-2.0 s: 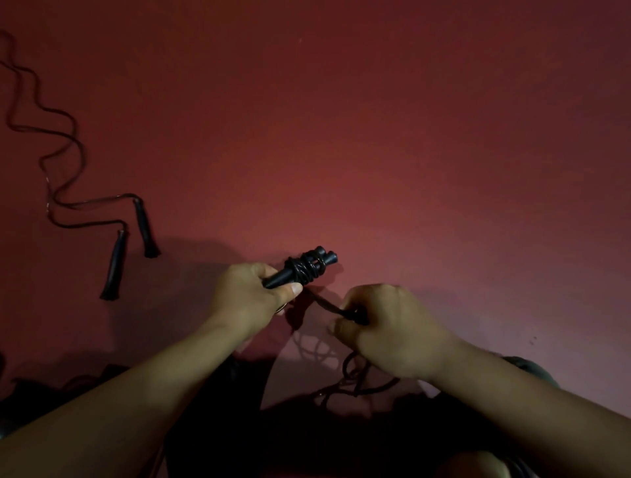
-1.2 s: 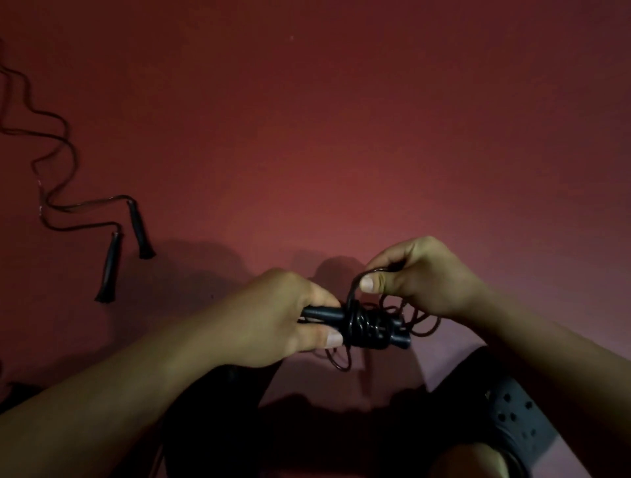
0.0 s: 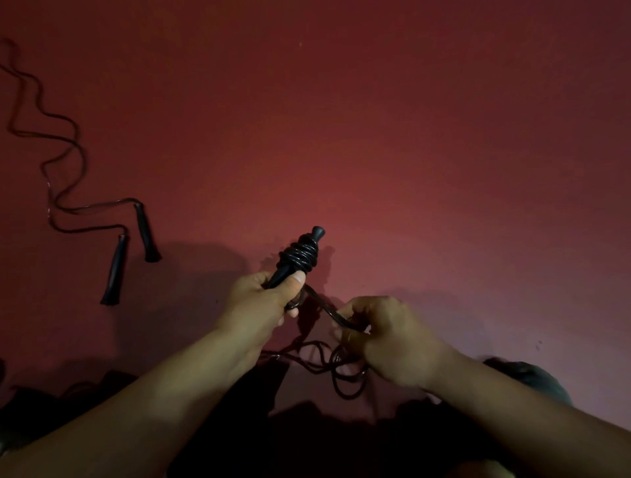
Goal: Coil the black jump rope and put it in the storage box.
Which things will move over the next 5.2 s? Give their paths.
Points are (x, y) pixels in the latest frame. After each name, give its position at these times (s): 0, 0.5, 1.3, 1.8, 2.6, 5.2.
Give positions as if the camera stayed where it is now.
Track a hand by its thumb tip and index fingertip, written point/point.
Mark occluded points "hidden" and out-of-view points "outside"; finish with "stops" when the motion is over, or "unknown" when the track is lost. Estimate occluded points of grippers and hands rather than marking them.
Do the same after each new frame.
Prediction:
black jump rope: (299, 257) (289, 264) (350, 349) (384, 374) (336, 257) (384, 348)
left hand: (300, 272)/(296, 286) (289, 283)/(284, 284) (333, 361)/(324, 354) unknown
right hand: (340, 331)/(338, 334) (352, 326)/(338, 321) (347, 312)/(345, 316) (356, 315)/(365, 312) (331, 323)/(331, 340) (365, 285)/(364, 284)

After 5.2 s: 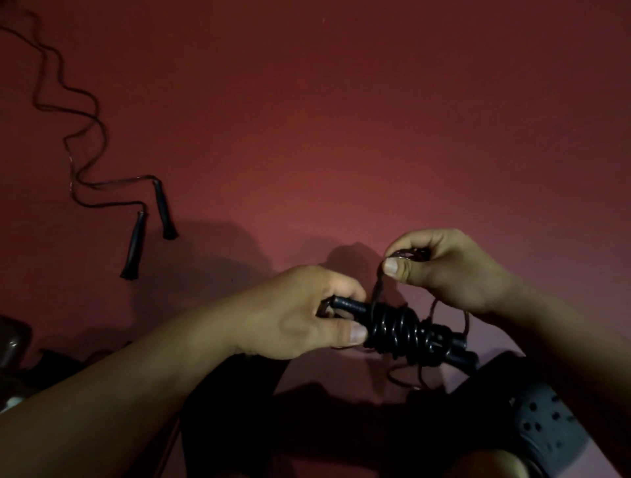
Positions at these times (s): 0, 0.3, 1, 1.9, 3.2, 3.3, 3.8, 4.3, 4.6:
black jump rope: (401, 333) (402, 279) (335, 228) (254, 226) (310, 225) (305, 222) (304, 235) (363, 296) (389, 326)
right hand: (385, 269)/(384, 268) (379, 269)/(381, 263) (349, 280)/(333, 307) (386, 295)/(376, 312) (369, 263)/(362, 282) (380, 265)/(372, 268) (343, 289)/(347, 308) (367, 251)/(367, 261) (370, 256)/(374, 259)

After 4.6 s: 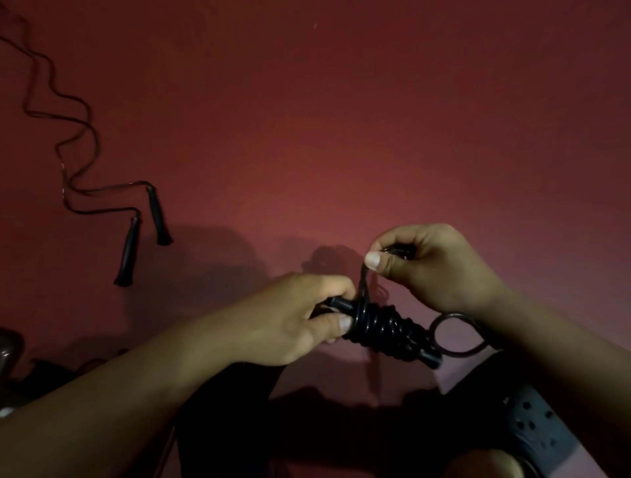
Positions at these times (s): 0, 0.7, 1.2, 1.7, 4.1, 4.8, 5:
black jump rope: (383, 329) (392, 281) (336, 233) (304, 250) (417, 259) (322, 260) (328, 278)
left hand: (353, 318)/(346, 324) (351, 276)/(350, 295) (316, 241)/(322, 260) (294, 257)/(285, 263) (367, 242)/(363, 274) (295, 250)/(298, 274) (308, 271)/(307, 284)
right hand: (363, 260)/(367, 262) (375, 294)/(379, 284) (330, 316)/(311, 285) (329, 325)/(339, 335) (368, 286)/(370, 297) (344, 322)/(357, 331) (353, 312)/(365, 324)

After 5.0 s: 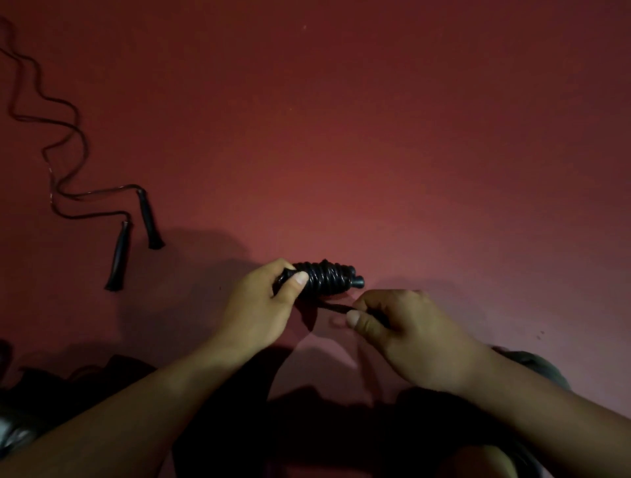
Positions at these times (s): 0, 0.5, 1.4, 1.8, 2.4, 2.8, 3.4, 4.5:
black jump rope: (320, 279) (366, 325) (334, 290) (321, 315) (314, 320) (320, 324) stops
left hand: (300, 273)/(300, 286) (342, 309)/(337, 316) (327, 225)/(355, 250) (334, 248)/(357, 294) (333, 275)/(342, 296) (326, 280)/(349, 301) (326, 265)/(358, 292) (360, 292)/(357, 291)
right hand: (346, 312)/(358, 324) (360, 274)/(378, 295) (344, 263)/(351, 285) (344, 288)/(355, 318) (379, 253)/(382, 277) (369, 263)/(365, 252) (366, 250)/(354, 245) (351, 258)/(359, 272)

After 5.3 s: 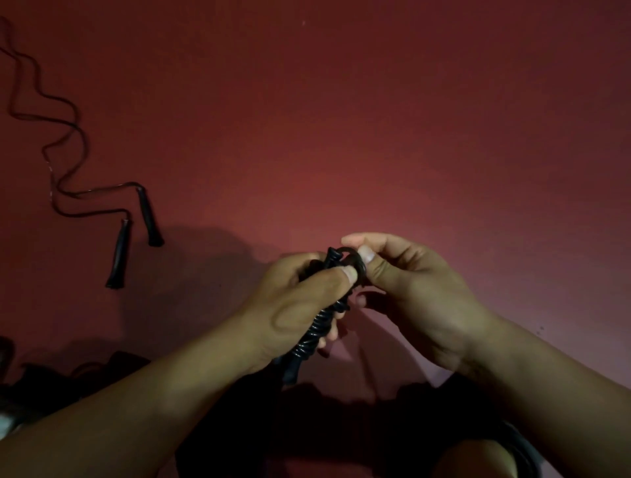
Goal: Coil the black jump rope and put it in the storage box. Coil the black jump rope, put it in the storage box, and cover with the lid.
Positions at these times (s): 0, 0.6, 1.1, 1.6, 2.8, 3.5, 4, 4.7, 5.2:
black jump rope: (317, 315) (300, 279) (105, 329) outside outside hidden hidden hidden hidden
black jump rope with reddish cord: (79, 169) (79, 169) (79, 169) (79, 169) (78, 171) (87, 168) (157, 193) (310, 285) (355, 245)
left hand: (350, 272)/(353, 291) (328, 288)/(301, 294) (107, 303)/(141, 319) outside (122, 244)/(83, 244) (169, 233)/(133, 240) (220, 256)/(214, 245) (311, 315)/(319, 320) (332, 228)/(333, 228)
right hand: (359, 256)/(339, 253) (355, 231)/(361, 259) (169, 295)/(138, 279) outside (136, 255)/(136, 249) (240, 230)/(239, 226) (245, 244)/(239, 241) (333, 249)/(352, 306) (380, 242)/(362, 258)

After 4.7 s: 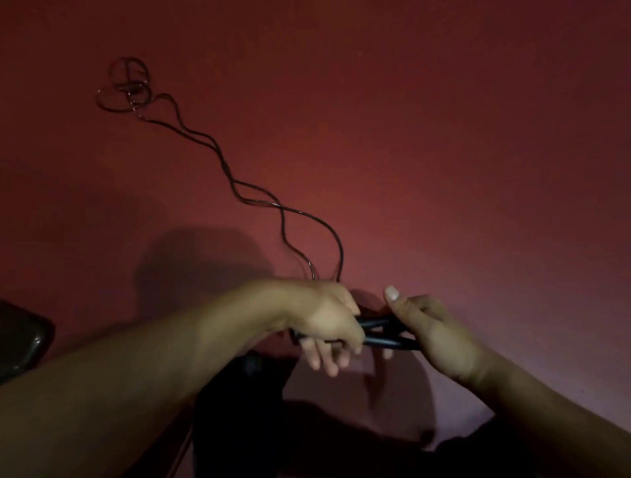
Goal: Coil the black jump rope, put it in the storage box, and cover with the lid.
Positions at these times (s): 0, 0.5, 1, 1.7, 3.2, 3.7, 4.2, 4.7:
black jump rope with reddish cord: (340, 310) (393, 277) (444, 85) hidden (411, 111) (411, 100) (441, 234) (414, 29)
left hand: (348, 347)/(355, 354) (385, 266)/(384, 265) unknown
right hand: (382, 286)/(390, 344) (429, 284)/(410, 298) unknown

